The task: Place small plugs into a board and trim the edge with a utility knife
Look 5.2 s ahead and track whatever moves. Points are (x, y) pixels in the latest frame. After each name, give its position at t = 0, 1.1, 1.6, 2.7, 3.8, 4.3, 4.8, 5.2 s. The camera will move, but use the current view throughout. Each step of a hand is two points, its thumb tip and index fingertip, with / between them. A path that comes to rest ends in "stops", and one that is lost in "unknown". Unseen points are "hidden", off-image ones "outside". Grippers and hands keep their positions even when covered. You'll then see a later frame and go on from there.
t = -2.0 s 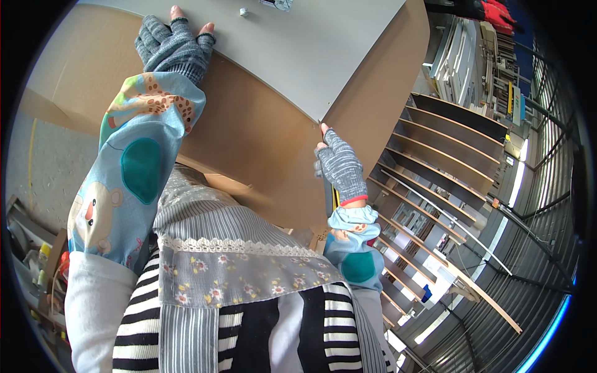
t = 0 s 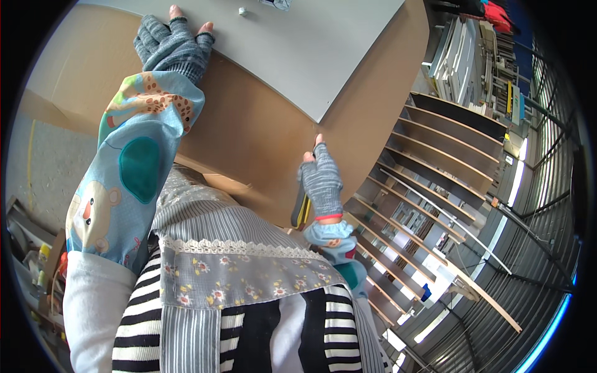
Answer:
yellow and black utility knife: (305, 194) (335, 182) (299, 186) (335, 179) hidden (329, 187) stops
right hand: (302, 156)/(316, 136) (321, 144)/(326, 125) (298, 158)/(311, 134) (325, 143)/(327, 125) unknown

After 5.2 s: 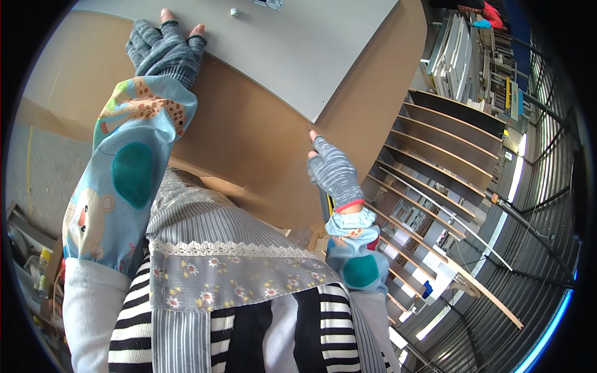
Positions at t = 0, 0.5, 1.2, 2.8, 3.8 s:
yellow and black utility knife: (325, 186) (322, 186) (314, 178) (298, 180) (300, 181)
right hand: (314, 152)/(313, 132) (315, 150)/(318, 130) (312, 142)/(319, 123) (302, 145)/(319, 128) (302, 148)/(323, 123)

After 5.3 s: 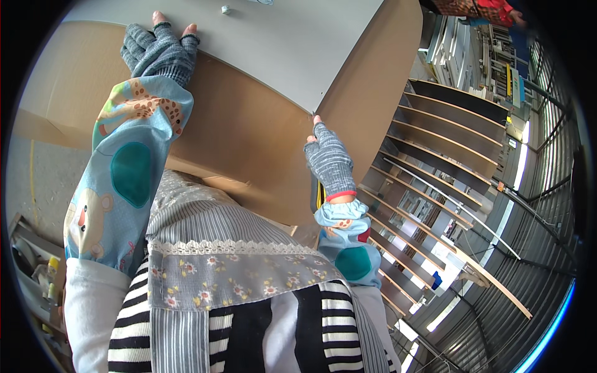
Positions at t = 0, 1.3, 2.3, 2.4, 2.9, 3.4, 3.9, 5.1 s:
yellow and black utility knife: (316, 175) (325, 164) (282, 155) (286, 157) (315, 185) (289, 164) (317, 152) (325, 128)
large brown cardboard sheet: (245, 129) (245, 129) (245, 129) (245, 129) (247, 124) (197, 99) (157, 107) (155, 116)
right hand: (310, 141)/(319, 118) (328, 137)/(334, 116) (294, 133)/(293, 124) (301, 135)/(299, 129) (329, 167)/(325, 156) (296, 145)/(293, 140) (319, 147)/(317, 125) (331, 118)/(305, 111)

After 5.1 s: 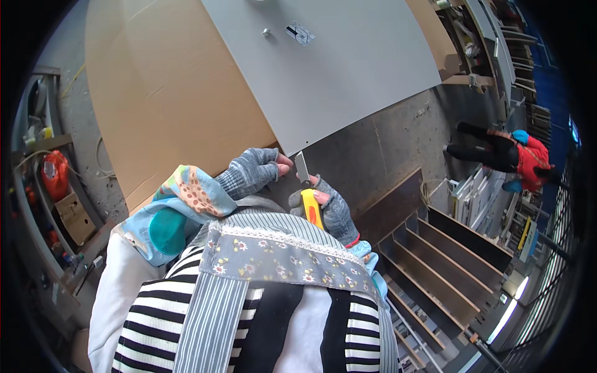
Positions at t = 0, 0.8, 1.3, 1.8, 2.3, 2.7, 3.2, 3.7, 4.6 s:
yellow and black utility knife: (309, 198) (295, 201) (293, 200) (294, 203) (302, 205) (310, 204) (319, 190) (306, 174) (310, 174)
right hand: (318, 190)/(302, 174) (305, 198)/(286, 191) (303, 199)/(285, 191) (303, 201)/(286, 195) (311, 202)/(293, 197) (317, 197)/(301, 190) (302, 192)/(305, 183) (295, 170)/(295, 156) (299, 174)/(298, 152)

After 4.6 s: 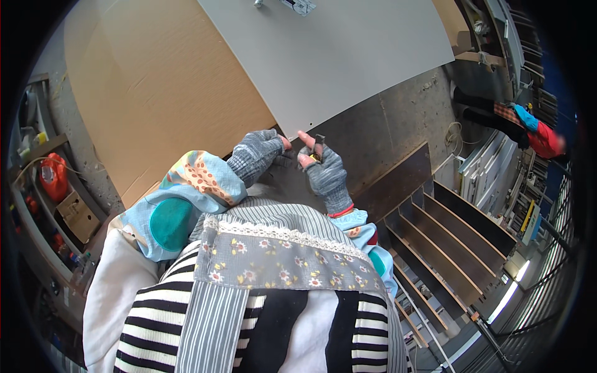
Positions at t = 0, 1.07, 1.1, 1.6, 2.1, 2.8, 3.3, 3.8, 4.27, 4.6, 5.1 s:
yellow and black utility knife: (313, 156) (332, 126) (332, 123) (323, 116) (307, 98) (293, 95) (293, 94) stops
left hand: (287, 143)/(288, 146) (266, 138)/(251, 108) (265, 141)/(251, 115) (293, 155)/(283, 145) (301, 192)/(299, 193) (340, 188)/(339, 188) stops
right hand: (302, 156)/(300, 132) (343, 137)/(314, 121) (342, 134)/(313, 120) (340, 117)/(302, 123) (324, 92)/(289, 114) (309, 92)/(279, 115) (308, 95)/(280, 111) (309, 89)/(279, 110) (309, 91)/(279, 116) (309, 95)/(281, 111) (309, 89)/(278, 113)

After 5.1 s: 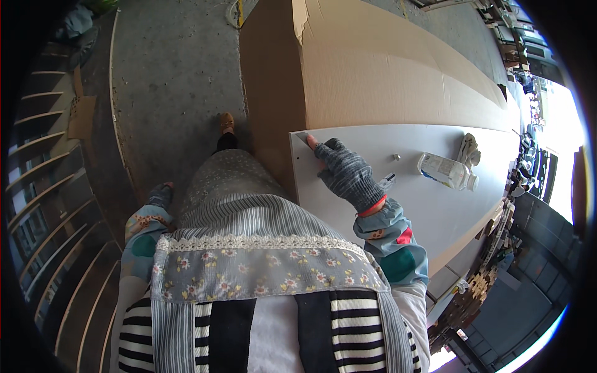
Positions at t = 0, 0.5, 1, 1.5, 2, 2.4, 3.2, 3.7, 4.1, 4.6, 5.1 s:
yellow and black utility knife: (326, 160) (320, 162) (320, 171) (320, 178) (320, 177) (324, 175) (320, 180) (308, 178) (313, 181) (320, 182) (324, 192)
right hand: (321, 172)/(311, 140) (316, 175)/(309, 141) (312, 180)/(309, 142) (309, 184)/(309, 148) (311, 182)/(307, 147) (313, 174)/(309, 140) (307, 179)/(310, 145) (300, 181)/(309, 144) (305, 184)/(310, 149) (310, 182)/(308, 147) (312, 189)/(308, 155)

